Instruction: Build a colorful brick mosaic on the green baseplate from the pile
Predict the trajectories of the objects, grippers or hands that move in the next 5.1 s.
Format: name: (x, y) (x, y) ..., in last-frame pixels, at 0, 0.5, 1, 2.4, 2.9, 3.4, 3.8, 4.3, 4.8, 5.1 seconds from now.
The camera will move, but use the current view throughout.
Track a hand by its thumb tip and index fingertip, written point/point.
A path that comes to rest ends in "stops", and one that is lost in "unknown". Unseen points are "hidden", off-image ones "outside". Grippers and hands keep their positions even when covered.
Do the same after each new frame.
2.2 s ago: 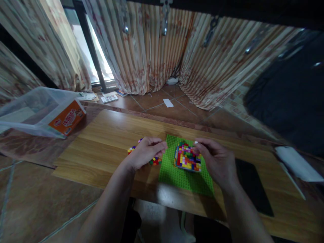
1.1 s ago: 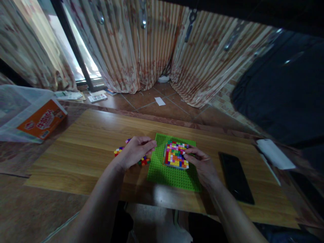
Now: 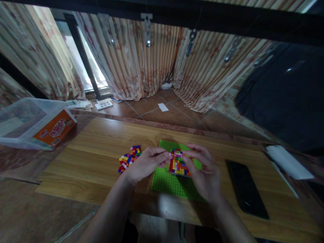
small lilac brick: (170, 155) (170, 154) (193, 154) (189, 161) hidden hidden hidden hidden hidden hidden
small orange brick: hidden hidden hidden hidden hidden (149, 170) (159, 159) (168, 153) stops
small red brick: hidden hidden hidden hidden hidden (147, 171) (158, 160) (165, 154) hidden hidden
left hand: (174, 155)/(172, 162) (175, 157)/(173, 167) (171, 153)/(169, 160) (163, 150)/(160, 158) (151, 146)/(150, 154) (146, 148)/(145, 157) (158, 157)/(156, 163) (168, 159)/(167, 157) (171, 155)/(169, 155) (172, 156)/(171, 156)
right hand: (186, 157)/(183, 154) (174, 160)/(168, 156) (195, 157)/(192, 155) (190, 164)/(191, 156) (155, 173)/(147, 171) (155, 174)/(146, 162) (160, 164)/(155, 154) (167, 154)/(167, 155) (169, 155)/(168, 156) (171, 156)/(169, 157)

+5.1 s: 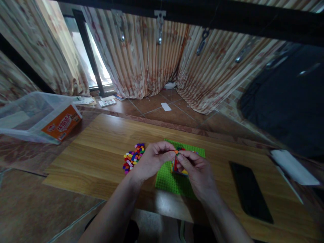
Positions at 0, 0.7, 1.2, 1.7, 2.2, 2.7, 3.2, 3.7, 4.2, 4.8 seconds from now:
small orange brick: (176, 152) (174, 149) (174, 150) (174, 150) (173, 150) (174, 152) (181, 153) (182, 152) (201, 161) (197, 164)
left hand: (179, 155)/(177, 155) (176, 152)/(173, 153) (175, 153)/(173, 153) (176, 153)/(173, 154) (174, 153)/(172, 154) (176, 155)/(175, 155) (182, 158)/(182, 157) (181, 156)/(184, 157) (175, 154)/(177, 154) (174, 153)/(176, 153)
right hand: (178, 155)/(174, 155) (200, 164)/(198, 166) (198, 164)/(198, 165) (199, 165)/(198, 166) (197, 163)/(198, 162) (197, 163)/(199, 163) (187, 156)/(184, 154) (185, 154)/(180, 155) (202, 161)/(198, 162) (197, 163)/(198, 166)

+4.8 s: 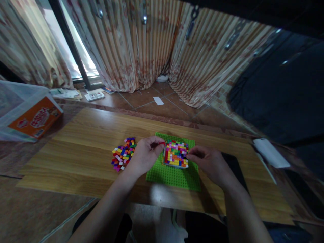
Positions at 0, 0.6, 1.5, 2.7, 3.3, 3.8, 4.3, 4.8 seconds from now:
small red brick: (165, 144) (164, 144) (171, 143) (179, 141) (185, 154) (185, 154) (185, 153) hidden
left hand: (164, 146)/(166, 146) (165, 147)/(167, 147) (174, 147)/(174, 146) (173, 144)/(171, 143) (167, 144)/(166, 143) (167, 144)/(165, 143) (168, 145)/(167, 143) (173, 151)/(170, 144)
right hand: (187, 155)/(187, 158) (186, 156)/(189, 157) (174, 147)/(170, 147) (183, 144)/(178, 143) (186, 156)/(185, 157) (186, 155)/(186, 155) (185, 153)/(187, 153) (173, 148)/(167, 147)

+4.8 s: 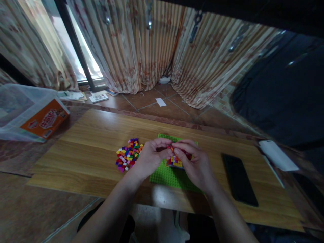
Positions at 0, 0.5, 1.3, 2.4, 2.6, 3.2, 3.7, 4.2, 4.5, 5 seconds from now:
small red brick: (172, 148) (171, 148) (186, 149) (184, 155) (185, 153) hidden hidden hidden hidden hidden
small pink brick: hidden hidden hidden hidden hidden (175, 149) (180, 153) (182, 153) (182, 153) hidden
left hand: (177, 152)/(174, 146) (176, 152)/(175, 144) (169, 146)/(170, 145) (171, 151)/(173, 147) (172, 152)/(173, 146) (176, 155)/(180, 148) (168, 150)/(172, 146) (168, 151)/(173, 148) (169, 151)/(173, 149) (157, 141)/(158, 139)
right hand: (177, 150)/(171, 148) (175, 151)/(170, 150) (187, 150)/(186, 150) (184, 157)/(185, 156) (186, 154)/(186, 151) (178, 152)/(174, 152) (183, 154)/(182, 155) (183, 154)/(183, 154) (182, 155)/(183, 153) (186, 154)/(187, 140)

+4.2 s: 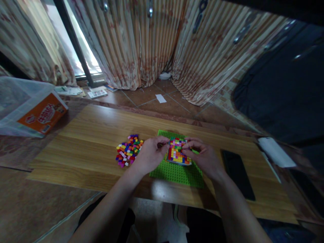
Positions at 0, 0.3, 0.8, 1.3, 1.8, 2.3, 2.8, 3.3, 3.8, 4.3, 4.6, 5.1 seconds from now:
left hand: (168, 146)/(172, 144) (168, 146)/(173, 145) (156, 136)/(158, 135) (136, 126)/(135, 124) (119, 132)/(122, 130) unknown
right hand: (182, 150)/(183, 149) (182, 150)/(183, 149) (186, 150)/(187, 136) (178, 159)/(177, 135) (150, 158)/(145, 141) (147, 158)/(143, 148) (146, 153)/(143, 147) (144, 155)/(145, 149) (152, 152)/(148, 151) (140, 146)/(138, 147) (144, 147)/(141, 148) (148, 147)/(144, 148)

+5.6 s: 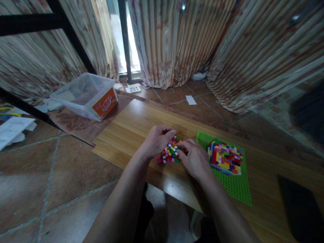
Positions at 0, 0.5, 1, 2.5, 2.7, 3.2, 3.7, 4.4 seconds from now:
left hand: (176, 132)/(174, 140) (177, 134)/(173, 146) (168, 119)/(170, 128) (168, 123)/(167, 129) (169, 125)/(168, 132) (167, 122)/(171, 129) (165, 121)/(165, 125) (166, 121)/(166, 127)
right hand: (179, 149)/(177, 147) (181, 147)/(178, 144) (183, 138)/(178, 137) (180, 141)/(177, 142) (182, 139)/(178, 141) (180, 133)/(175, 132) (175, 147)/(171, 148) (176, 143)/(174, 145)

